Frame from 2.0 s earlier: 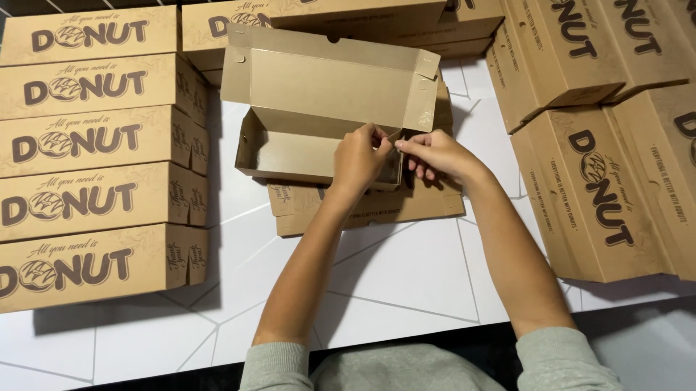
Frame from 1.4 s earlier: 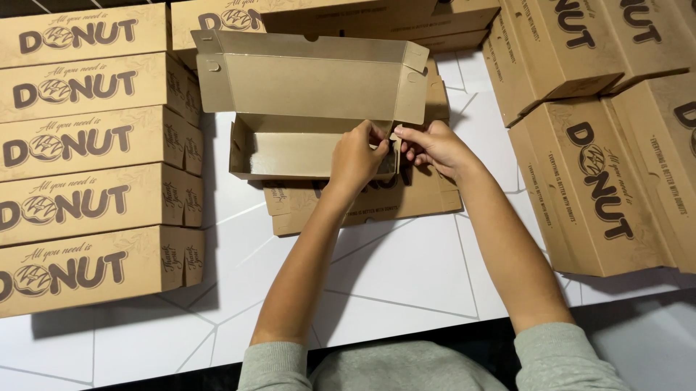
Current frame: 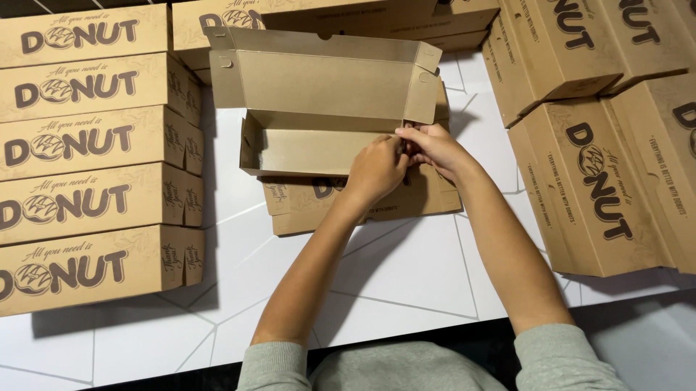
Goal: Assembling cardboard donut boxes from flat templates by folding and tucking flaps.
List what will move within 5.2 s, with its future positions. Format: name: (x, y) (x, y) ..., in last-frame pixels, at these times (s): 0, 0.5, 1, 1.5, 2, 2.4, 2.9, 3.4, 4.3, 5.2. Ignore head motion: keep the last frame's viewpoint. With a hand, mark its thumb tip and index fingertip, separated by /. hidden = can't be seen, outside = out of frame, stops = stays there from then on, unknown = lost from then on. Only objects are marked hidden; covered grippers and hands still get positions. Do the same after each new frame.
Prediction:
brown cardboard donut box: (324, 115) (335, 113) (352, 111) (367, 114) (369, 110) (369, 113) (368, 112) (366, 111) (348, 115) (345, 118)
left hand: (404, 157)/(401, 143) (354, 136)/(358, 125) (274, 129)/(266, 136) (289, 139)/(282, 140) (297, 153)/(287, 148) (285, 145)/(285, 147) (287, 146)/(289, 146) (299, 145)/(292, 149) (267, 139)/(263, 142) (266, 146)/(263, 148)
right hand: (396, 130)/(397, 141) (404, 128)/(406, 128) (421, 112)/(428, 115) (320, 146)/(310, 132) (305, 142)/(288, 125) (308, 145)/(286, 127) (310, 147)/(287, 128) (309, 147)/(287, 127) (344, 140)/(338, 127) (423, 120)/(428, 139)

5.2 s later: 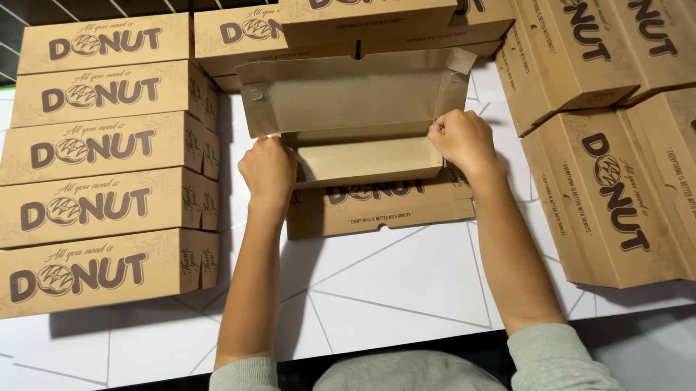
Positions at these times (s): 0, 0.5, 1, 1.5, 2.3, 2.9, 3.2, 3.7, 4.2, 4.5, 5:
brown cardboard donut box: (359, 125) (359, 125) (325, 128) (289, 137) (291, 128) (292, 129) (288, 127) (291, 123) (290, 113) (292, 111) (328, 123)
left hand: (280, 151)/(277, 153) (295, 127)/(280, 144) (345, 142)/(327, 132) (385, 154)/(369, 155) (369, 148)/(360, 147) (373, 149)/(366, 147) (371, 146)/(367, 146) (371, 146)/(368, 142) (371, 143)/(370, 142) (372, 143)/(374, 146) (355, 136)/(366, 118)
right hand: (436, 127)/(441, 146) (466, 98)/(480, 65) (422, 113)/(424, 105) (387, 151)/(378, 138) (392, 140)/(390, 131) (385, 143)/(384, 133) (383, 151)/(383, 133) (382, 148)/(380, 136) (376, 157)/(376, 143) (370, 166)/(380, 150) (417, 122)/(427, 125)

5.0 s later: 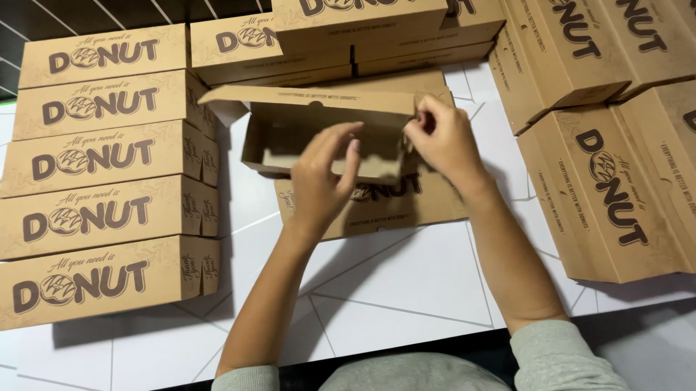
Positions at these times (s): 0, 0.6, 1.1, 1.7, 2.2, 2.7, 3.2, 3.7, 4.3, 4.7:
brown cardboard donut box: (324, 128) (381, 124) (433, 130) (432, 130) (433, 128) (433, 125) (391, 130) (359, 139) stops
left hand: (351, 140)/(361, 122) (287, 141)/(288, 124) (332, 155)/(339, 141) (344, 152)/(345, 144) (352, 152)/(349, 145) (361, 154)/(350, 147) (311, 141)/(298, 131) (264, 139)/(263, 118) (272, 143)/(272, 120) (269, 150)/(273, 114)
right hand: (413, 124)/(423, 127) (445, 88)/(456, 92) (360, 159)/(360, 163) (362, 149)/(369, 142) (364, 148)/(365, 136) (364, 147)/(363, 138) (363, 164)/(343, 137) (446, 121)/(446, 78) (457, 121)/(435, 95) (465, 125)/(436, 97)

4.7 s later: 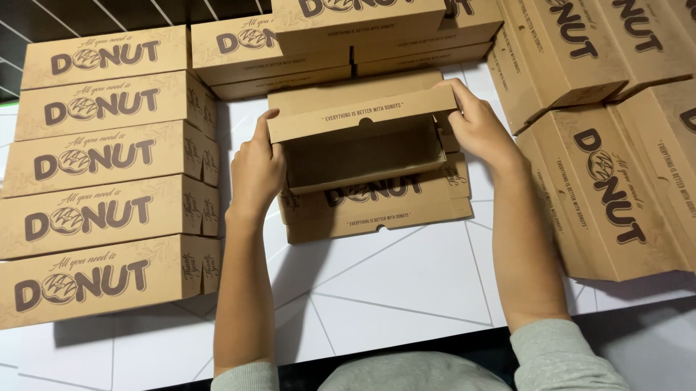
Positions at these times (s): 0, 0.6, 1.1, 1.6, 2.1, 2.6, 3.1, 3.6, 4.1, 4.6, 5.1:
brown cardboard donut box: (364, 139) (368, 150) (369, 154) (372, 154) (372, 155) (385, 162) (623, 143) (650, 181) (653, 195) (644, 189) (641, 179)
left hand: (269, 151)/(274, 115) (320, 137)/(304, 133) (350, 152)/(336, 124) (336, 146)/(309, 118) (316, 135)/(285, 120) (299, 131)/(304, 124) (350, 195)/(333, 158) (363, 207)/(349, 168) (370, 213)/(355, 171) (370, 218)/(358, 174) (376, 237)/(367, 181)
right hand: (464, 126)/(435, 98) (416, 137)/(417, 113) (372, 145)/(379, 120) (404, 119)/(417, 101) (379, 132)/(394, 117) (405, 196)/(389, 136) (577, 191)/(647, 120) (605, 215)/(675, 163) (608, 201)/(608, 150) (600, 214)/(640, 165) (553, 194)/(583, 161)

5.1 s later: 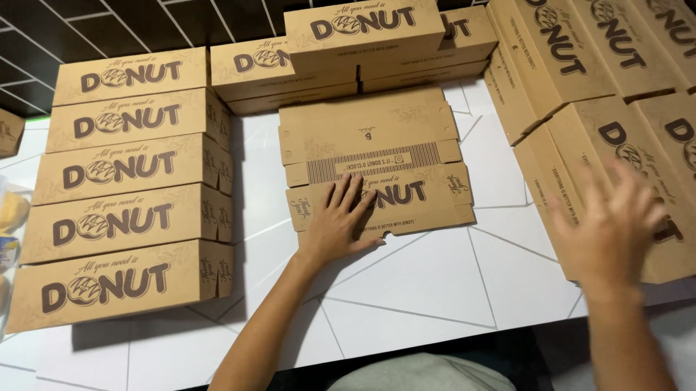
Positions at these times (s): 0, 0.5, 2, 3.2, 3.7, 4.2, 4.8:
flat cardboard donut box template: (374, 161) (374, 161) (374, 161) (374, 161) (376, 158) (423, 154) (381, 182)
left hand: (384, 242)/(375, 188) (383, 242)/(378, 192) (384, 243)/(378, 197) (382, 238)/(377, 200) (336, 221)/(345, 202) (268, 160)/(268, 157) (291, 133)/(289, 141)
right hand: (552, 198)/(579, 167) (400, 237)/(393, 209) (402, 237)/(396, 214) (405, 235)/(399, 216) (478, 189)/(451, 177) (584, 136)/(593, 139) (454, 117)/(456, 98)

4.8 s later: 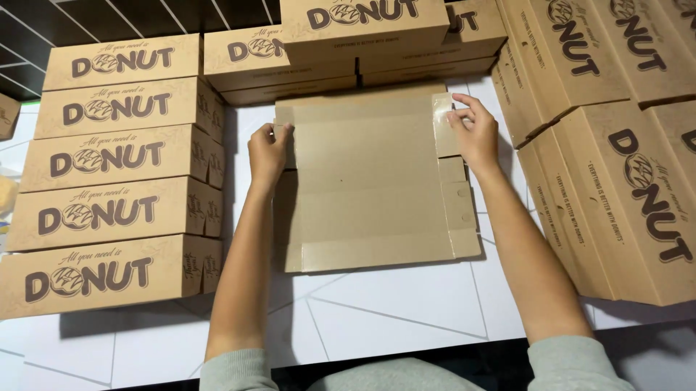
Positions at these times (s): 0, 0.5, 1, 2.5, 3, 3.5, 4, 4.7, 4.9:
flat cardboard donut box template: (375, 180) (362, 161) (366, 158) (361, 160) (358, 165) (364, 159) (362, 157) (361, 147) (361, 148)
left hand: (285, 128)/(283, 135) (343, 195)/(338, 175) (336, 194)/(332, 165) (328, 194)/(326, 173) (278, 216)/(264, 211) (294, 226)/(285, 224) (297, 220)/(277, 215) (294, 215)/(291, 191) (296, 213)/(300, 199)
right hand: (453, 117)/(456, 97) (423, 186)/(426, 169) (450, 189)/(469, 173) (449, 204)/(452, 185) (457, 199)/(461, 198) (449, 200)/(459, 211) (440, 195)/(455, 205) (449, 184)/(447, 183) (447, 184)/(447, 184)

